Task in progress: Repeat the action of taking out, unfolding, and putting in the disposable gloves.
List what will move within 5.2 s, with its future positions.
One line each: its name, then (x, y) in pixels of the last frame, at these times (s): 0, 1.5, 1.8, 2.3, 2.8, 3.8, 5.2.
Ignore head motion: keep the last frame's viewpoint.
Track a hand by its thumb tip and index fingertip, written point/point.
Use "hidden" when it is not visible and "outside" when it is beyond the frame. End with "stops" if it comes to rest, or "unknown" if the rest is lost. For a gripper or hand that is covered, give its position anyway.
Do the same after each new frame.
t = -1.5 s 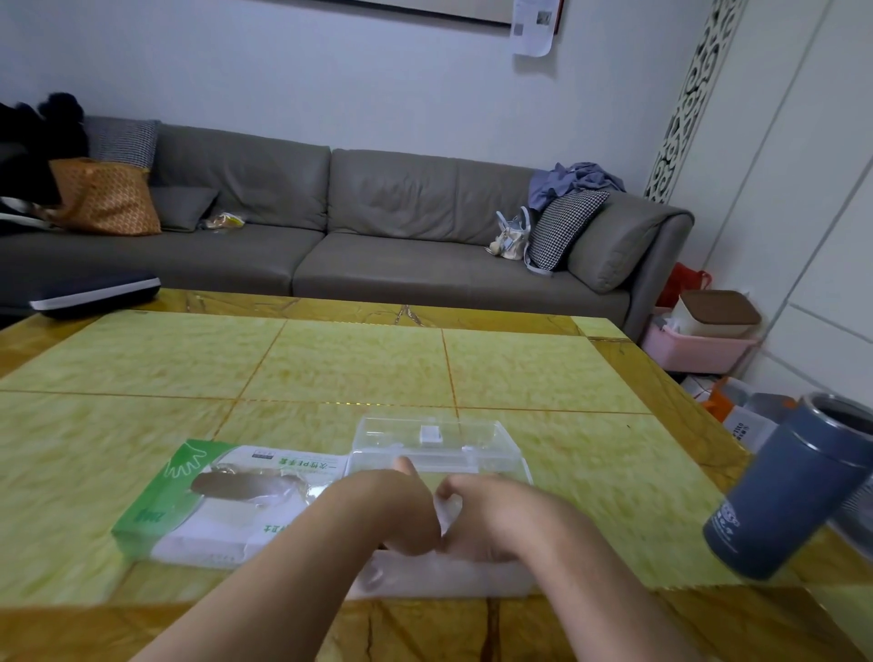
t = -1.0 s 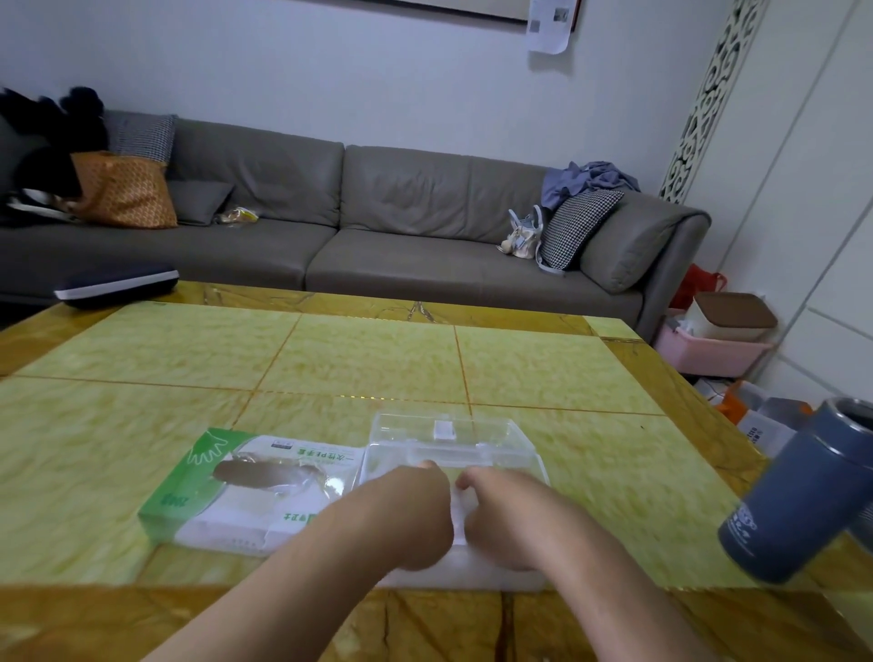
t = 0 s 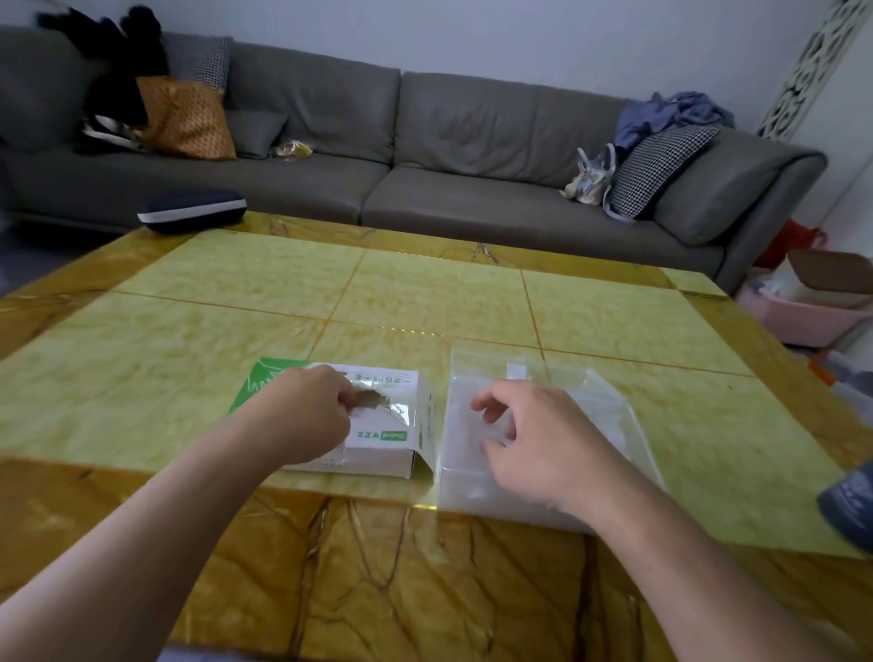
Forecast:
clear disposable plastic glove: hidden (334, 412) (326, 384) (342, 337) (423, 330) (458, 322) (536, 462)
left hand: (332, 401)/(365, 408) (336, 378)/(336, 386) (324, 340)/(329, 343) (304, 293)/(330, 292) (369, 315)/(416, 319) (440, 353)/(453, 348) (528, 496)/(513, 459)
right hand: (487, 434)/(470, 401) (348, 488)/(331, 440) (346, 491)/(323, 436) (362, 462)/(341, 441) (482, 350)/(497, 334) (579, 390)/(527, 326) (566, 421)/(558, 424)

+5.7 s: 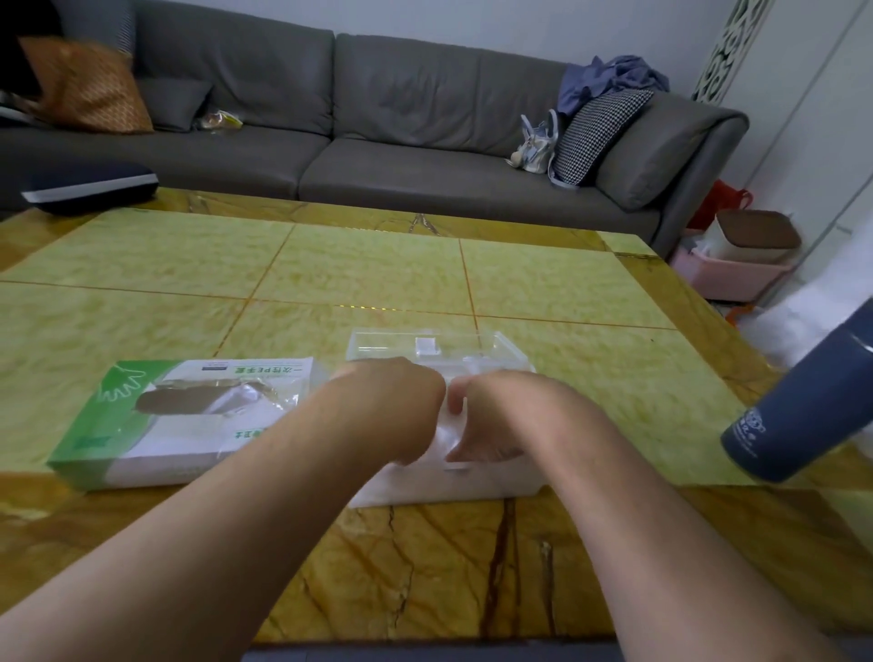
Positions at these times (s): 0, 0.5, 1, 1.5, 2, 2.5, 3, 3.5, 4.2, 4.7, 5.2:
clear disposable plastic glove: hidden hidden hidden (244, 400) (243, 396) (271, 297) (330, 324) (352, 308) (366, 288) (506, 380) (463, 398)
left hand: (392, 424)/(419, 405) (396, 424)/(415, 413) (230, 368)/(202, 391) (248, 394)/(224, 403) (252, 362)/(239, 372) (217, 265)/(250, 286) (268, 275)/(315, 281) (305, 332)/(328, 339) (343, 279)/(361, 273) (439, 311)/(465, 275) (431, 416)/(422, 406)
right hand: (448, 465)/(455, 414) (449, 452)/(456, 427) (515, 366)/(484, 374) (474, 360)/(448, 361) (285, 478)/(268, 437) (264, 452)/(265, 430) (345, 332)/(350, 326) (410, 299)/(402, 330) (399, 350)/(389, 273) (497, 350)/(491, 353) (508, 362)/(517, 391)

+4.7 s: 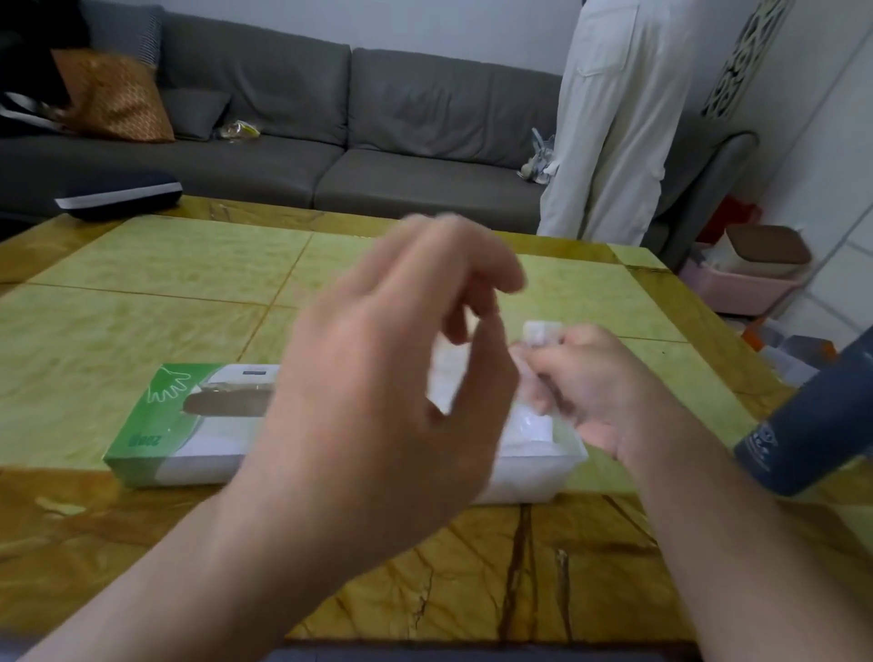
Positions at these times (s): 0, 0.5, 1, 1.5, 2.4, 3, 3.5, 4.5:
clear disposable plastic glove: (525, 389) (483, 406) (482, 421) (482, 425) (465, 438) (457, 434) hidden hidden
left hand: (480, 324)/(506, 291) (452, 422)/(443, 413) (433, 447)/(442, 415) (451, 402)/(470, 394) (427, 441)/(440, 412) (408, 419)/(454, 394) (277, 387)/(256, 414) (277, 356)/(275, 364)
right hand: (516, 359)/(511, 363) (526, 372)/(535, 400) (544, 389)/(528, 371) (460, 454)/(473, 448) (478, 472)/(470, 407) (474, 447)/(460, 396) (493, 372)/(467, 382) (488, 376)/(459, 385)

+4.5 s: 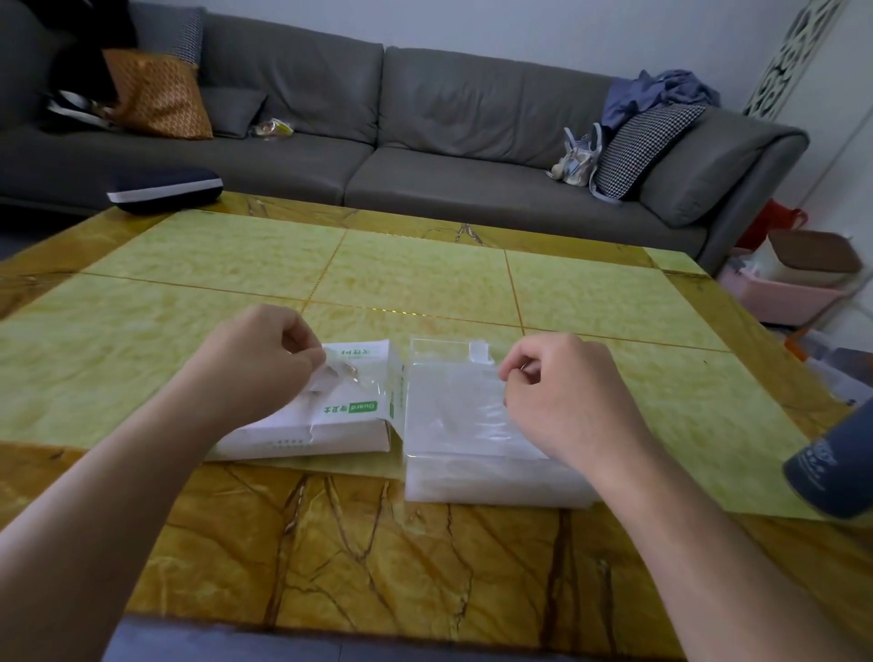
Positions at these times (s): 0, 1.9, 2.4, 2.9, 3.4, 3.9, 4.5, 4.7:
clear disposable plastic glove: (323, 378) (428, 307) (496, 342) (528, 403) (527, 414) (509, 428) stops
left hand: (322, 351)/(321, 359) (292, 236)/(377, 284) (412, 351)/(427, 344) (508, 410)/(505, 398) (528, 456)/(490, 420) (486, 450)/(501, 408) (490, 433)/(487, 434) (491, 444)/(463, 398)
right hand: (533, 379)/(503, 387) (515, 307)/(511, 317) (576, 315)/(573, 328) (550, 357)/(551, 377) (574, 380)/(581, 369) (492, 460)/(502, 401) (501, 479)/(514, 429) (503, 480)/(520, 419)

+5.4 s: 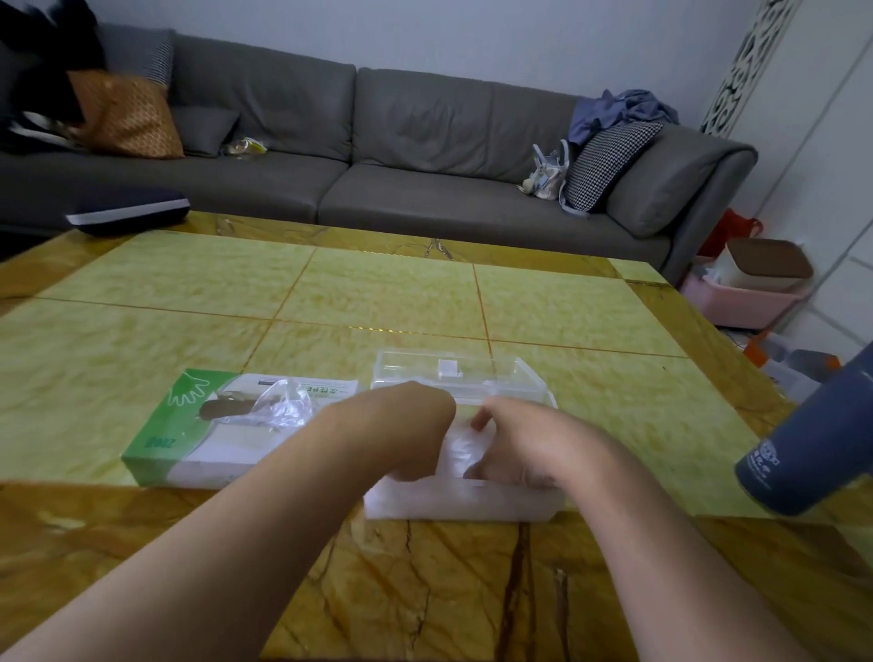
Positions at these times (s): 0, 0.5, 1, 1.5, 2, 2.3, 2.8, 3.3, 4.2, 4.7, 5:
clear disposable plastic glove: (282, 404) (289, 408) (298, 379) (285, 340) (332, 357) (403, 303) (411, 358) (428, 380) (443, 332) (476, 415) (468, 403)
left hand: (413, 446)/(422, 438) (318, 416)/(309, 400) (299, 345)/(302, 355) (233, 252)/(248, 256) (263, 266)/(278, 259) (274, 262)/(338, 288) (390, 394)/(405, 393) (404, 403)/(413, 393) (352, 361)/(370, 332) (446, 416)/(455, 427) (375, 398)/(418, 391)
right hand: (472, 472)/(475, 430) (451, 400)/(417, 374) (321, 453)/(304, 439) (315, 441)/(310, 439) (362, 370)/(351, 347) (425, 311)/(423, 341) (460, 333)/(460, 335) (486, 324)/(501, 289) (522, 345)/(505, 341) (496, 394)/(497, 391) (518, 392)/(520, 388)

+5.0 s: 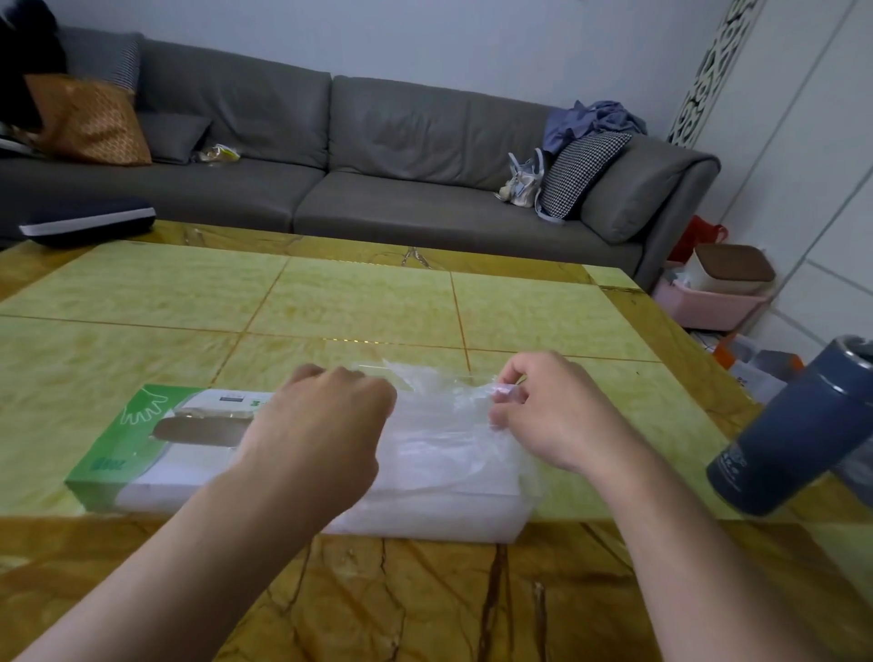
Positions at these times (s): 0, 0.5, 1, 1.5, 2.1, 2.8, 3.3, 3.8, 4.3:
clear disposable plastic glove: (443, 416) (451, 431) (420, 443) (445, 454) (437, 463) hidden hidden hidden hidden
left hand: (346, 415)/(391, 406) (406, 435)/(401, 455) (381, 466)/(403, 480) (416, 465)/(427, 469) (402, 460)/(395, 455) (216, 413)/(215, 433) (231, 436)/(212, 470) (250, 434)/(221, 436) (252, 434)/(219, 455)
right hand: (493, 404)/(495, 400) (519, 421)/(508, 413) (454, 444)/(448, 446) (458, 464)/(453, 444) (444, 489)/(447, 434) (458, 424)/(458, 434) (380, 407)/(372, 427) (252, 507)/(254, 477) (262, 511)/(251, 477)

